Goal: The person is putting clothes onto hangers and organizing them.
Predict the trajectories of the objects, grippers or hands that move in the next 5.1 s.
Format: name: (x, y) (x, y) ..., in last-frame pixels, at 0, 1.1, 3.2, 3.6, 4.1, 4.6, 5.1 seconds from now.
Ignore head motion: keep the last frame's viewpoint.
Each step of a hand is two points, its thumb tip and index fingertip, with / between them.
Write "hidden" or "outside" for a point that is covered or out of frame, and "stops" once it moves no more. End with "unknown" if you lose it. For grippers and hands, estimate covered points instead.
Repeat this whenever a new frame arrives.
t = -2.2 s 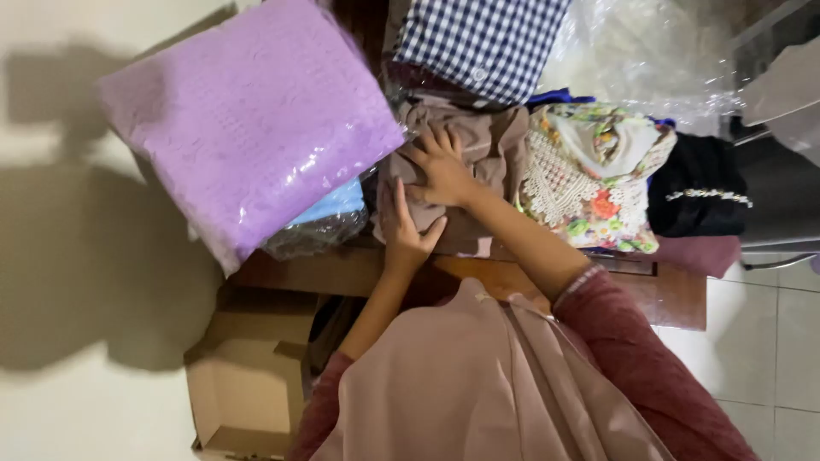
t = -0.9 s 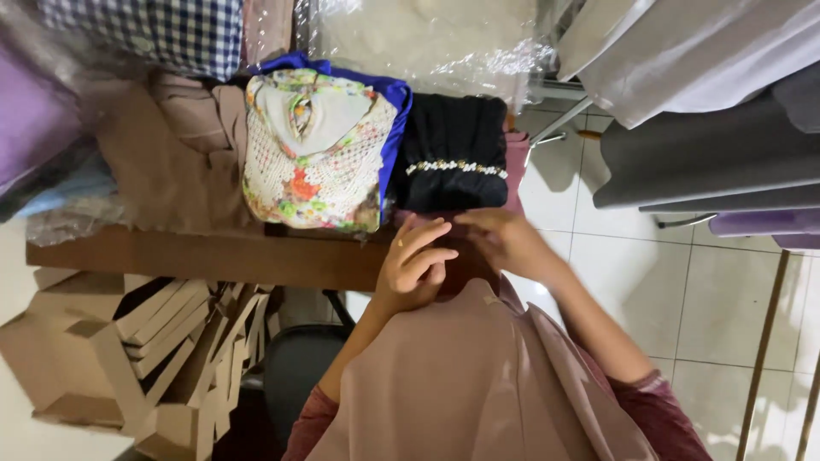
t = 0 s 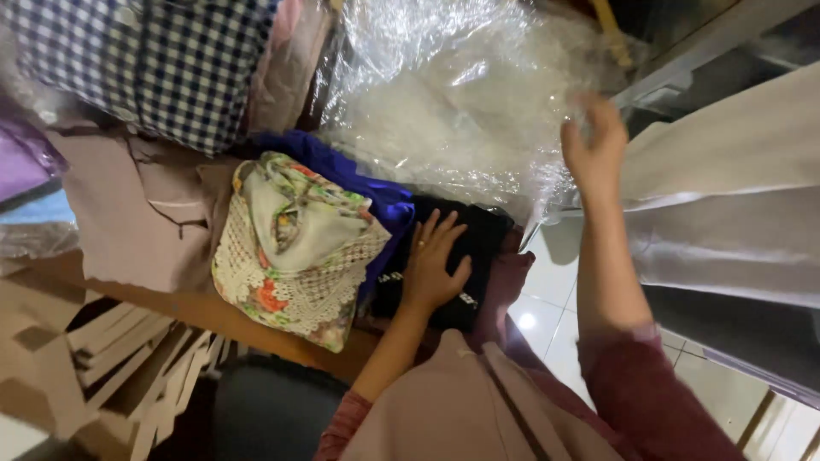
bunch of yellow wooden hangers: hidden outside hidden outside outside outside (508, 117)
clear plastic bag: (455, 102) (455, 102) (455, 102) (455, 102) (458, 90) (460, 52) (483, 46)
left hand: (466, 259)/(462, 225) (438, 193)/(441, 173) (435, 194)/(436, 186) (437, 183)/(408, 153) (440, 64)/(448, 27) outside (476, 278)/(488, 265)
right hand: (569, 124)/(575, 99) (572, 18)/(582, 3) unknown

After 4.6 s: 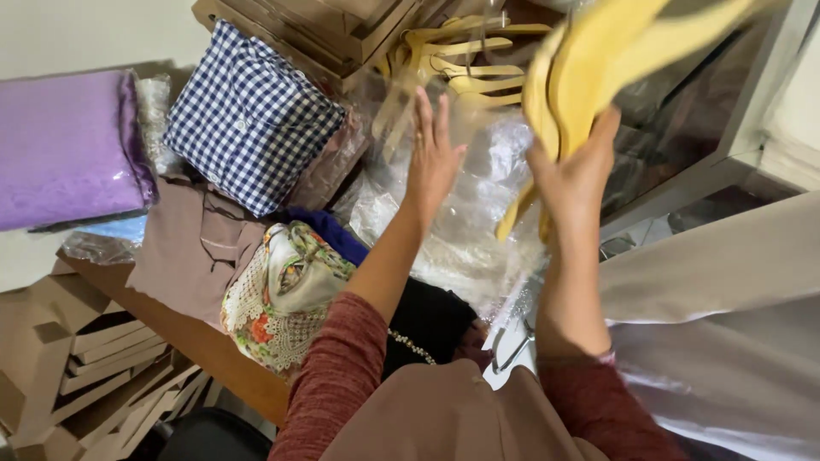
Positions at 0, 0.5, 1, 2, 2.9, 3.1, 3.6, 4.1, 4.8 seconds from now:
floral blouse with lace collar: (282, 295) (282, 295) (282, 295) (282, 295) (282, 295) (282, 295) (289, 322) (283, 323) (299, 311)
bunch of yellow wooden hangers: (577, 83) (481, 241) (410, 307) (412, 215) (388, 235) stops
clear plastic bag: (461, 186) (482, 185) stops
left hand: (466, 149)/(441, 98) (432, 376)/(445, 365) (361, 444)/(372, 443) outside (258, 408)/(268, 403) (236, 329)/(241, 323) (278, 294)/(282, 288) (267, 300)/(273, 284) (258, 309)/(271, 266)
right hand: (537, 141)/(585, 104) (473, 294)/(493, 259) (407, 358)/(427, 310) (404, 263)/(434, 227) (318, 291)/(330, 269) (314, 282)/(322, 270) (307, 301)/(306, 296) (285, 317)/(282, 311) (296, 327)/(338, 308)

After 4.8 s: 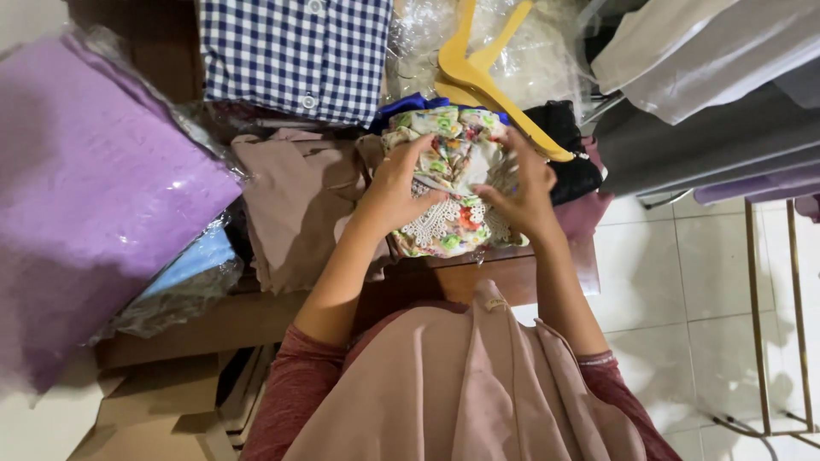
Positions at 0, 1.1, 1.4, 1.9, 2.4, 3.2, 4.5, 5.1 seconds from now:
floral blouse with lace collar: (455, 182) (440, 92) (455, 140) (454, 146) (449, 144) (436, 126) (457, 47) (460, 88)
yellow wooden hanger: hidden hidden (462, 58) (464, 47) outside (570, 142) (606, 96) (617, 130)
left hand: (442, 189)/(430, 138) (401, 110)/(414, 84) (404, 197)/(425, 164) (423, 164)/(425, 134) (392, 128)/(425, 66) (394, 58)/outside outside/(437, 423) (444, 66)/(452, 22)
right hand: (480, 184)/(517, 132) (499, 133)/(521, 94) (508, 106)/(521, 94) (497, 103)/(501, 97) (610, 135)/(606, 125) (602, 226)/(593, 213) (549, 204)/(530, 201) (568, 219)/(557, 213)

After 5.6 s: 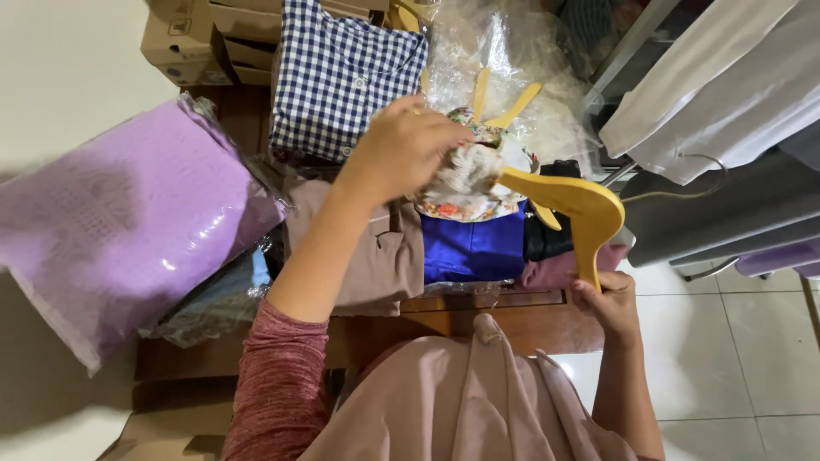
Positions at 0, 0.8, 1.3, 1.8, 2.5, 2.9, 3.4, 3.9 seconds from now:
floral blouse with lace collar: (471, 173) (455, 177) (468, 188) (473, 187) (466, 190) (465, 186) (449, 196) (447, 193)
yellow wooden hanger: (592, 209) (487, 182) (469, 175) (466, 161) (458, 179) (469, 192) (442, 263) (440, 269)
left hand: (448, 136)/(466, 131) (401, 206)/(424, 169) (368, 202)/(402, 162) (375, 192)/(400, 154) (366, 191)/(399, 160) (404, 208)/(450, 184) (409, 262)/(434, 237) (442, 233)/(445, 210)
right hand: (579, 282)/(573, 280) (557, 185)/(559, 171) (579, 185)/(571, 177) (617, 186)/(603, 184) (598, 197)/(591, 189) (547, 198)/(545, 186) (489, 250)/(501, 230) (491, 224)/(493, 215)

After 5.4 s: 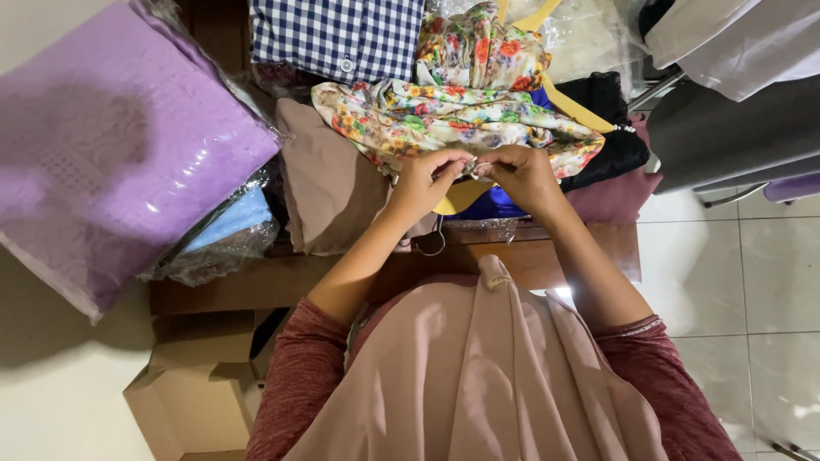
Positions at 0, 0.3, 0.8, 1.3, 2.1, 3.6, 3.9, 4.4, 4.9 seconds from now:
floral blouse with lace collar: (461, 109) (462, 104) (464, 110) (461, 111) (496, 135) (499, 117) (502, 115) (502, 115) (514, 129)
yellow wooden hanger: (455, 199) (455, 199) (455, 199) (445, 200) (550, 83) (541, 95) stops
yellow wooden hanger: hidden hidden hidden hidden hidden (549, 26) (525, 38) (642, 27) (640, 58)
left hand: (463, 165)/(467, 155) (466, 170)/(468, 157) (458, 169)/(462, 158) (395, 157)/(400, 148) (369, 120)/(367, 104) (527, 151)/(496, 100) (517, 149)/(490, 104) (518, 147)/(494, 105) (476, 168)/(474, 141)
right hand: (480, 170)/(479, 163) (480, 168)/(480, 154) (487, 159)/(488, 159) (524, 192)/(513, 169) (621, 165)/(615, 129) (578, 76)/(577, 71) (517, 85)/(520, 76) (613, 39)/(619, 31) (612, 84)/(616, 69)

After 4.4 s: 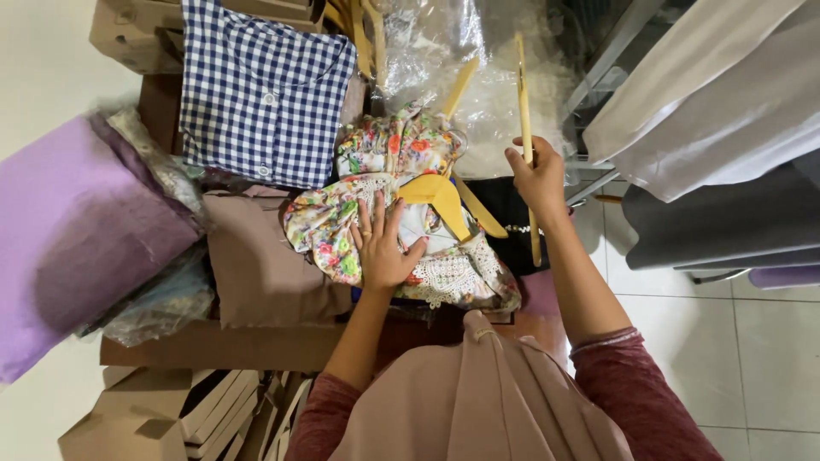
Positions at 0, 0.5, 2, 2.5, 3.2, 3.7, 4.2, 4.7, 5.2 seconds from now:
floral blouse with lace collar: (404, 215) (395, 234) (409, 240) stops
taupe blouse: (266, 262) (266, 262) (280, 245) (262, 226) (268, 225) (254, 222) (278, 248) (297, 250) (256, 241)
yellow wooden hanger: (527, 147) (487, 189) (394, 213) (358, 241) (358, 241) (358, 241) (395, 222) (437, 199) (470, 269)
left hand: (424, 240)/(401, 202) (367, 263)/(362, 241) (249, 224)/(200, 203) (298, 258)/(292, 252) (302, 267)/(299, 271) (291, 274)/(293, 274) (272, 270)/(258, 260) (243, 203)/(237, 190) (194, 160)/(176, 154)
right hand: (508, 153)/(517, 144) (480, 202)/(482, 190) (396, 229)/(414, 249) (273, 256)/(277, 248) (267, 276)/(271, 264) (289, 209)/(291, 204) (383, 228)/(402, 237) (412, 237)/(426, 233) (462, 301)/(463, 293)

